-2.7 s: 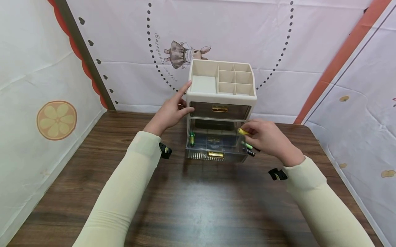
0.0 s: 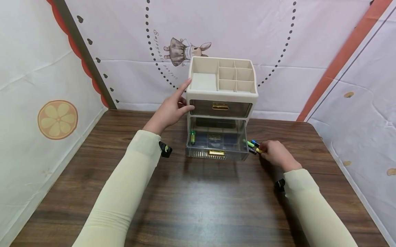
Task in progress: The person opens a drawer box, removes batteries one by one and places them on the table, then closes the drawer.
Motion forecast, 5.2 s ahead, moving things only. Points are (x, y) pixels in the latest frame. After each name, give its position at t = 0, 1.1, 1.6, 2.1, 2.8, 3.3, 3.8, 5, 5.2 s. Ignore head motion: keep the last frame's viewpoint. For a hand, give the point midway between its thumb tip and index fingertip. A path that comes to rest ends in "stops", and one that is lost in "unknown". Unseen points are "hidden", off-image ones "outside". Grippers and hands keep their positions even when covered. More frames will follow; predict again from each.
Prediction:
green and gold battery: (193, 137) (193, 137) (193, 137) (193, 137) (193, 137) (193, 137) hidden (212, 134) (217, 132)
right hand: (259, 152) (245, 131) (223, 129) (208, 129) (196, 141) (192, 138) (195, 138) (209, 136) (216, 134)

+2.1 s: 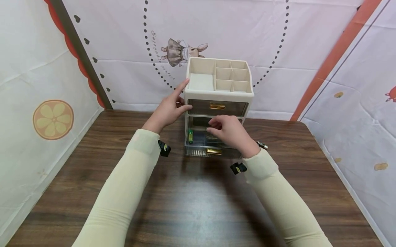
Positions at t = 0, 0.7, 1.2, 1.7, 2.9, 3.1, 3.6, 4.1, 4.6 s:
green and gold battery: (191, 136) (191, 136) (191, 136) hidden (209, 133) (215, 131) (230, 127) (247, 129) (260, 132)
right hand: (205, 128) (194, 140) (191, 137) (193, 137) (207, 134) (213, 133) (229, 130) (247, 132) (259, 134)

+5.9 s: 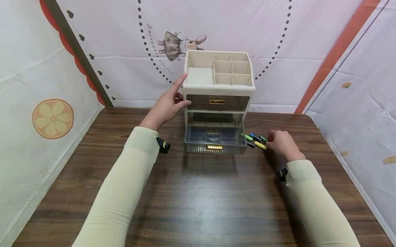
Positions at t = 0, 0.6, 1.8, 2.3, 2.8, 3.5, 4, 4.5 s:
translucent drawer with gold handle: (215, 139) (215, 139) (215, 139) (215, 139) (215, 139) (215, 139) (215, 135) (215, 131)
right hand: (266, 142) (266, 144) (264, 139) (254, 132) (245, 141) (242, 146) (244, 139) (242, 133)

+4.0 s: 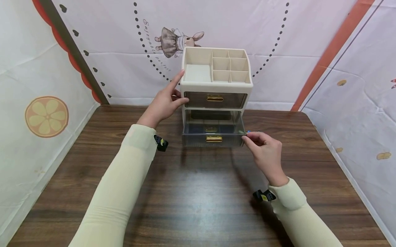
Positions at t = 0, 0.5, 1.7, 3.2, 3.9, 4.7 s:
translucent drawer with gold handle: (213, 133) (213, 129) (213, 115) stops
translucent drawer with gold handle: hidden hidden (211, 128) (203, 128) (199, 129) (207, 140)
left hand: (184, 84) (185, 85) (183, 94) stops
right hand: (242, 136) (239, 131) (236, 113) (205, 130) (203, 128) (201, 145)

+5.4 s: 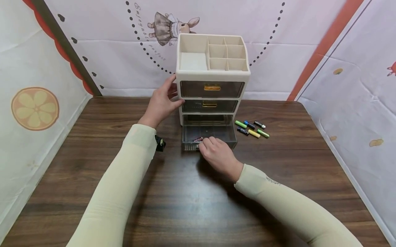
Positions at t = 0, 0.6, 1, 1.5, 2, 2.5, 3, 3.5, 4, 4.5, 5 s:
dark red battery with silver tip: (198, 139) (198, 139) (198, 139) (198, 139) (195, 136) (193, 134) (197, 132) (208, 126) (225, 123) (239, 123) (243, 129)
left hand: (179, 87) (180, 87) (179, 89) (179, 91) (180, 93) (180, 94) stops
right hand: (203, 147) (201, 147) (198, 140) (193, 135) (190, 141) (190, 140) (194, 137) (202, 131) (219, 127) (236, 128) (241, 131)

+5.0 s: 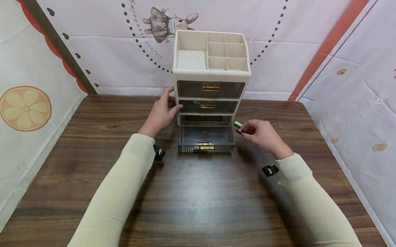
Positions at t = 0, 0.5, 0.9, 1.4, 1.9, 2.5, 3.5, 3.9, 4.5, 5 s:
right hand: (241, 133) (242, 136) (241, 138) (241, 139) (240, 137) (230, 126) (202, 137) (201, 142) stops

